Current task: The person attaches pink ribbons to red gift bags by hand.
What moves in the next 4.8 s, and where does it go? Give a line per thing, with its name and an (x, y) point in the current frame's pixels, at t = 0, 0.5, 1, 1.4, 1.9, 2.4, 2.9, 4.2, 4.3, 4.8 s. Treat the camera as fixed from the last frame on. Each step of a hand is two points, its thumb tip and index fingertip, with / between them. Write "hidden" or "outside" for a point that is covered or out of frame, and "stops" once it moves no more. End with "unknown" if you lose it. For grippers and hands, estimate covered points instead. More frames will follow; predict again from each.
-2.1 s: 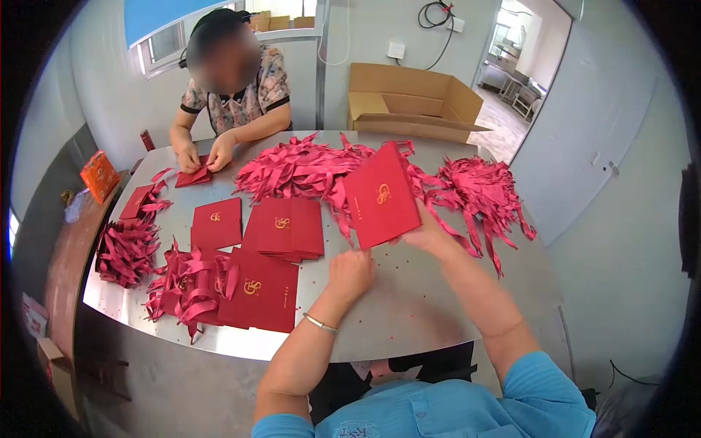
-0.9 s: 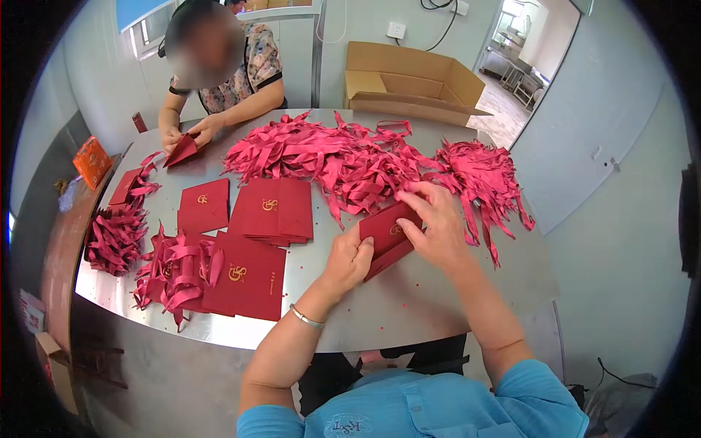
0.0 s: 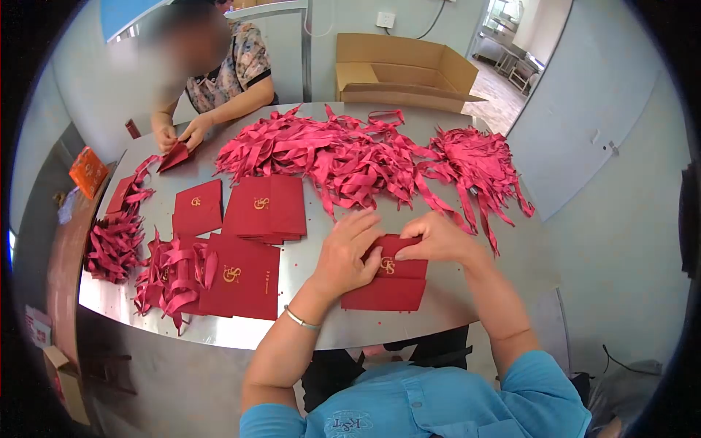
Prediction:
red gift bag with gold logo: (387, 274) (384, 294) (384, 289) (384, 289) (387, 290) (391, 294) (387, 299) (434, 320) (433, 322) (426, 346)
pink ribbon: hidden hidden hidden hidden (439, 99) (494, 142) (449, 250) (476, 270) stops
left hand: (376, 247)/(381, 230) (376, 264)/(373, 257) (373, 262)/(362, 254) (380, 262)/(367, 258) (379, 262)/(369, 260) (384, 263)/(372, 259) (386, 266)/(379, 262) (429, 289)/(429, 282) (425, 285)/(426, 277) (411, 321)/(411, 317)
right hand: (402, 257)/(406, 247) (410, 250)/(407, 251) (421, 150)/(421, 147) (422, 149)/(426, 150) (481, 101)/(470, 93) (503, 146)/(504, 138) (395, 258)/(394, 256) (451, 252)/(441, 252) (451, 249)/(442, 249) (431, 269)/(424, 266)

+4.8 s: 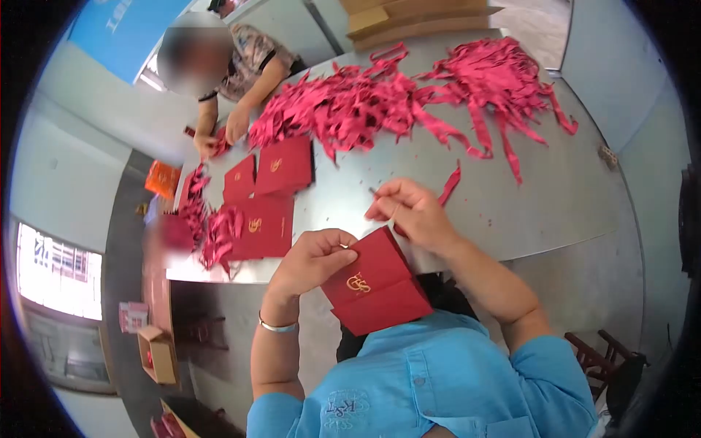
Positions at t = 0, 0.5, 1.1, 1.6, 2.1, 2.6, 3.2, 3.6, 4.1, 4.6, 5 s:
red gift bag with gold logo: (373, 283) (351, 333) (346, 324) (342, 314) (339, 311) (341, 301) (336, 307) (340, 308) (343, 327) (349, 317) (347, 316)
pink ribbon: (444, 197) (378, 250) (369, 249) (367, 243) (368, 238) (357, 230) (356, 247) (360, 246) (392, 248) (383, 233) (369, 232)
left hand: (353, 254)/(357, 250) (334, 311)/(340, 304) (336, 309)/(338, 302) (332, 295)/(331, 293) (330, 296)/(332, 290) (332, 288)/(329, 289) (334, 289)/(329, 281) (329, 289)/(332, 281) (335, 285)/(335, 281) (328, 285)/(331, 276) (328, 289)/(329, 275)
right hand: (381, 200)/(375, 198) (343, 294)/(340, 291) (336, 288)/(334, 282) (330, 277)/(329, 272) (332, 274)/(330, 269) (335, 262)/(328, 261) (338, 285)/(327, 285) (343, 284)/(335, 284) (333, 296)/(336, 287) (330, 284)/(332, 278) (330, 289)/(322, 275)

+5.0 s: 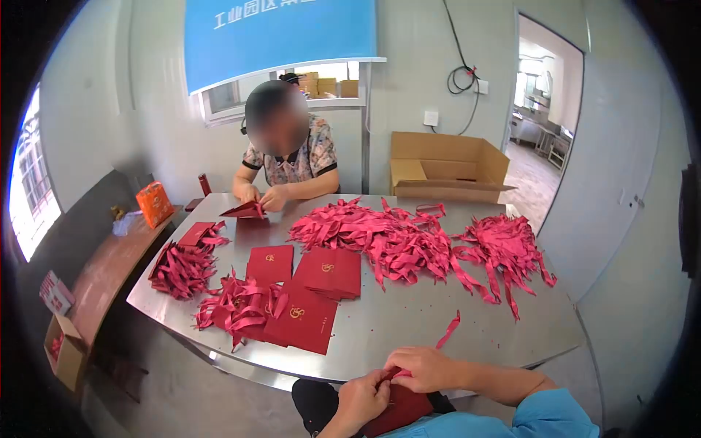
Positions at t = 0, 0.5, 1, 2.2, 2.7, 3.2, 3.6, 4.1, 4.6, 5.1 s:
red gift bag with gold logo: (402, 406) (407, 409) (363, 405) (433, 402) (436, 400) (424, 393) (426, 387) (420, 387) (414, 389) (409, 387)
pink ribbon: (445, 336) (430, 382) (420, 396) (417, 364) (423, 361) (429, 368) (428, 365) (422, 373) (421, 365) (434, 362)
left hand: (388, 382)/(387, 372) (400, 388)/(397, 382) (395, 400)/(394, 391) (431, 387)/(432, 373) (436, 382)/(437, 371) (422, 374)/(422, 364) (425, 368)/(426, 359) (417, 369)/(419, 360) (409, 366)/(411, 360) (407, 364)/(405, 358)
right hand: (393, 382)/(390, 369) (398, 374)/(385, 375) (400, 391)/(381, 390) (405, 337)/(401, 331) (413, 332)/(412, 327) (412, 324)/(410, 322) (407, 335)/(404, 334) (401, 331)/(400, 325) (432, 375)/(439, 370) (450, 366)/(452, 361)

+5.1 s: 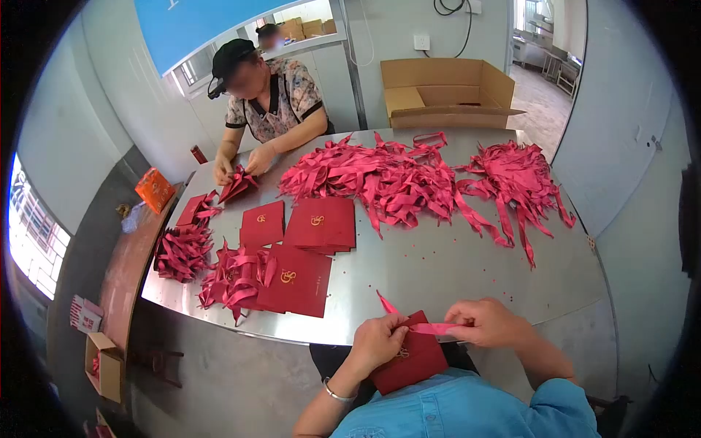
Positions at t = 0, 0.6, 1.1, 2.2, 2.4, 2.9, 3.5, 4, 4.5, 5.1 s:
red gift bag with gold logo: (409, 354) (411, 352) (409, 351) (398, 352) (396, 353) (395, 358) (393, 358) (394, 359) (395, 357) (388, 360)
pink ribbon: (433, 328) (459, 288) (424, 327) (398, 317) (394, 319) (391, 325) (393, 323) (391, 326) (392, 323) (382, 324)
left hand: (405, 328)/(404, 320) (402, 322)/(404, 318) (400, 321)/(398, 309) (372, 346)/(378, 333) (368, 344)/(371, 332) (366, 350)/(371, 341) (367, 347)/(370, 343) (371, 355)/(376, 350) (376, 351)/(372, 351) (370, 353)/(372, 344)
right hand: (451, 334)/(453, 327) (483, 297)/(474, 276) (449, 311)/(445, 304) (405, 323)/(402, 318) (402, 322)/(399, 318) (401, 327)/(398, 324) (402, 326)/(399, 323) (398, 327)/(396, 322) (399, 324)/(397, 321) (384, 343)/(382, 342)

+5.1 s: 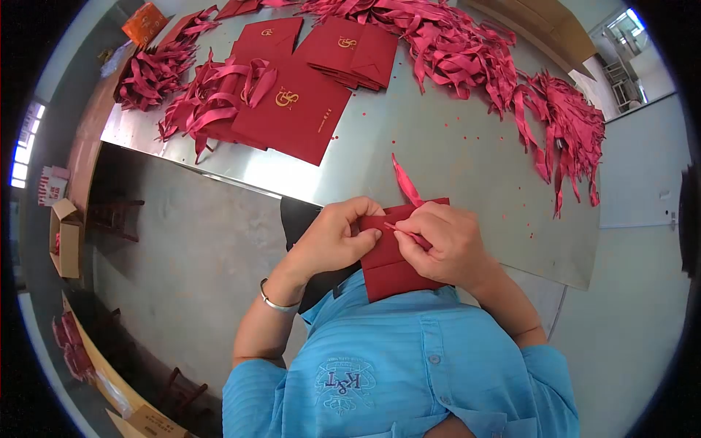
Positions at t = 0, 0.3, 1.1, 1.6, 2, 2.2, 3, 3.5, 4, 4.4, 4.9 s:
red gift bag with gold logo: (399, 254) (396, 254) (407, 261) (420, 258) (421, 258) (427, 260) (421, 255) (417, 266) (418, 266) (421, 264) (424, 266)
pink ribbon: (415, 201) (415, 201) (431, 254) (447, 263) (434, 250) (430, 266) (408, 229) (408, 224) (406, 198) (405, 201) (419, 241)
left hand: (376, 236)/(383, 225) (373, 232)/(381, 225) (378, 228)/(385, 224) (386, 239)/(384, 225) (386, 237)/(385, 222) (395, 245)/(394, 230) (387, 235)/(391, 218) (388, 225)/(390, 207) (393, 232)/(394, 217) (396, 228)/(395, 218) (394, 235)/(394, 224)
right hand: (406, 230)/(409, 229) (405, 231)/(409, 235) (401, 210)/(399, 201) (398, 224)/(376, 211) (397, 221)/(378, 201) (397, 208)/(384, 190) (440, 182)/(443, 183) (420, 237)/(416, 224) (416, 227)/(418, 223) (419, 225)/(420, 225) (394, 212)/(392, 198)

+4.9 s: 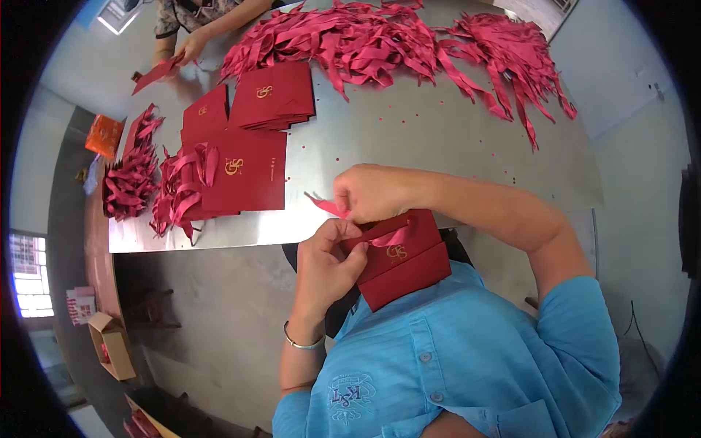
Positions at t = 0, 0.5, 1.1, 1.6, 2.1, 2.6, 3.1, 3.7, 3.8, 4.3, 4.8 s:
pink ribbon: (389, 239) (383, 235) (380, 229) (381, 222) (376, 226) (351, 223) (374, 231) (384, 234) (385, 234) (393, 226) (393, 225)
left hand: (360, 243)/(354, 235) (357, 244)/(355, 237) (358, 243)/(355, 237) (353, 240)/(354, 231) (351, 237)/(354, 228) (351, 235)/(347, 220) (349, 236)/(355, 226) (350, 235)/(356, 226) (352, 232)/(356, 223) (380, 224)/(380, 219) (377, 224)/(378, 221)
right hand: (353, 223)/(349, 212) (379, 184)/(394, 180) (382, 194)/(391, 188) (381, 172)/(385, 176) (381, 193)/(378, 189) (368, 235)/(369, 227) (394, 179)/(409, 182) (386, 198)/(406, 201) (384, 200)/(405, 201) (387, 207)/(387, 200) (386, 188)/(385, 176)

